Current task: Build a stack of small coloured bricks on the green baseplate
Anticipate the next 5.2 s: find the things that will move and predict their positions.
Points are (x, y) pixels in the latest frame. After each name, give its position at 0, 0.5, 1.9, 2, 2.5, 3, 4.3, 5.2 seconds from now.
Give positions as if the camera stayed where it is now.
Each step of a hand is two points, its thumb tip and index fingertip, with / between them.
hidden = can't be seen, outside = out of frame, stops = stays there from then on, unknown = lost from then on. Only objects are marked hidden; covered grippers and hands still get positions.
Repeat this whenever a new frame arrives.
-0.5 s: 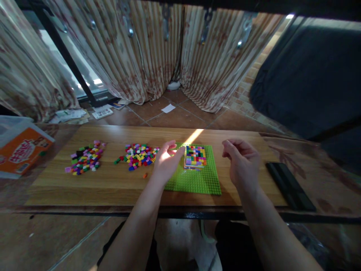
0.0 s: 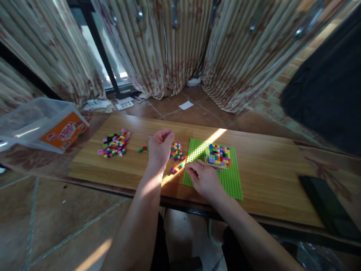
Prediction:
small pink-red brick: hidden (182, 160) (225, 159) (226, 159) (228, 162) hidden hidden hidden
left hand: (175, 134)/(173, 131) (170, 136)/(170, 134) (216, 153)/(207, 140) (222, 156)/(211, 140) (226, 160)/(213, 141) (228, 158)/(212, 141) (215, 151)/(212, 145) (210, 142)/(212, 141)
right hand: (188, 169)/(183, 170) (181, 166)/(178, 169) (229, 163)/(223, 160) (229, 163)/(223, 160) (236, 160)/(232, 160) (237, 149)/(232, 147) (223, 146)/(217, 143) (239, 135)/(219, 134)

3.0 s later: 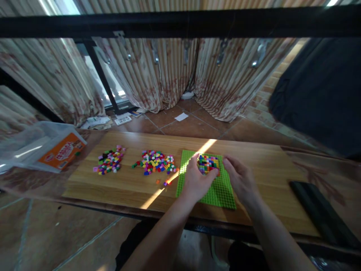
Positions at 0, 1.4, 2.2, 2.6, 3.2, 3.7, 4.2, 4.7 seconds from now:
left hand: (216, 169)/(201, 154) (204, 163)/(202, 156) (198, 155)/(201, 153) unknown
right hand: (224, 160)/(220, 158) (211, 157)/(206, 154) (223, 147)/(208, 146) (223, 148)/(208, 146) (233, 147)/(223, 145) (155, 184)/(167, 161) (146, 173)/(159, 155) (147, 167)/(156, 152)

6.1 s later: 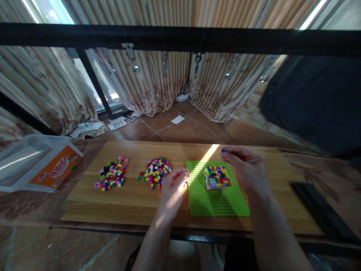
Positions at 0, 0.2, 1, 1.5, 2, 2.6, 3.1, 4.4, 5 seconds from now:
small blue brick: (223, 151) (227, 154) (225, 165) stops
small orange-red brick: hidden hidden hidden hidden hidden hidden hidden (161, 184) (237, 155)
left hand: (189, 172)/(189, 172) (202, 172)/(202, 172) (213, 166)/(214, 163) (223, 164)/(222, 167) (222, 164)/(223, 167) (213, 157)/(214, 160) (143, 155)/(147, 158) (120, 165)/(123, 166) (185, 165)/(185, 168)
right hand: (224, 152)/(225, 149) (230, 155)/(229, 153) (227, 167)/(228, 163) (227, 167)/(226, 158) (226, 167)/(224, 158) (231, 162)/(228, 155) (208, 183)/(204, 180) (163, 180)/(159, 181) (238, 158)/(238, 154)

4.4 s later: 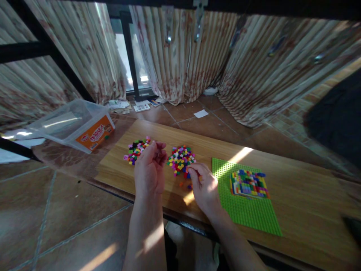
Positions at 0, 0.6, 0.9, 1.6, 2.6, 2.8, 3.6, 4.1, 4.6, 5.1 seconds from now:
small orange-red brick: (188, 172) (295, 164) (285, 176) (261, 174) (264, 174) stops
left hand: (157, 142)/(159, 144) (223, 159)/(219, 163) (243, 170)/(242, 171) (255, 172)/(256, 162) (262, 170)/(261, 168) (263, 170)/(265, 171) (251, 161)/(250, 159) (191, 141)/(192, 145) (176, 142)/(178, 145) (178, 145)/(178, 147)
right hand: (191, 169)/(186, 169) (296, 168)/(297, 163) (288, 177)/(281, 174) (263, 175)/(262, 167) (268, 172)/(261, 172) (268, 172)/(259, 173) (287, 165)/(277, 170) (218, 179)/(212, 178) (200, 176)/(194, 175) (189, 177)/(187, 173)

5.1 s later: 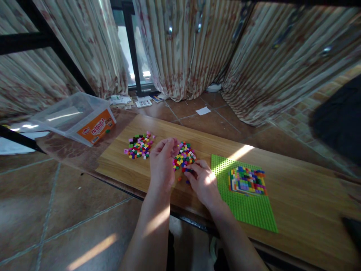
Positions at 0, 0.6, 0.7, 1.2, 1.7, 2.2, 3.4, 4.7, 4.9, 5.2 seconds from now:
small blue brick: (187, 171) (225, 161) (236, 159) (276, 169) (263, 173) (264, 173) (264, 178) stops
left hand: (176, 140)/(176, 142) (220, 157)/(220, 156) (231, 161)/(230, 160) (244, 166)/(244, 165) (254, 169)/(253, 165) (259, 172)/(256, 169) (238, 156)/(236, 157) (152, 137)/(158, 138) (154, 138)/(160, 139) (165, 138)/(170, 141)
right hand: (187, 172)/(185, 168) (229, 165)/(223, 158) (238, 164)/(234, 157) (283, 173)/(278, 170) (268, 177)/(263, 176) (267, 177)/(266, 177) (307, 165)/(305, 168) (183, 172)/(179, 171) (184, 171)/(179, 172) (190, 171)/(182, 167)

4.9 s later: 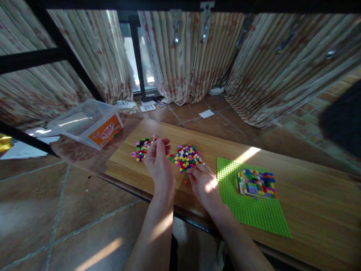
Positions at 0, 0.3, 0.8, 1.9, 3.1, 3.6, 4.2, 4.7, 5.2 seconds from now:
small red brick: hidden (192, 170) (255, 158) (275, 181) (271, 182) stops
left hand: (163, 141)/(168, 141) (173, 141)/(178, 144) (214, 157)/(216, 159) (263, 175)/(260, 168) (265, 172)/(260, 166) (260, 161)/(257, 158) (170, 138)/(175, 137) (151, 139)/(159, 137) (157, 138)/(163, 138)
right hand: (191, 173)/(186, 174) (197, 173)/(189, 169) (256, 162)/(256, 158) (278, 180)/(278, 180) (302, 172)/(297, 178) (320, 164)/(309, 168) (205, 172)/(197, 171) (190, 170)/(188, 165) (190, 167)/(187, 167)

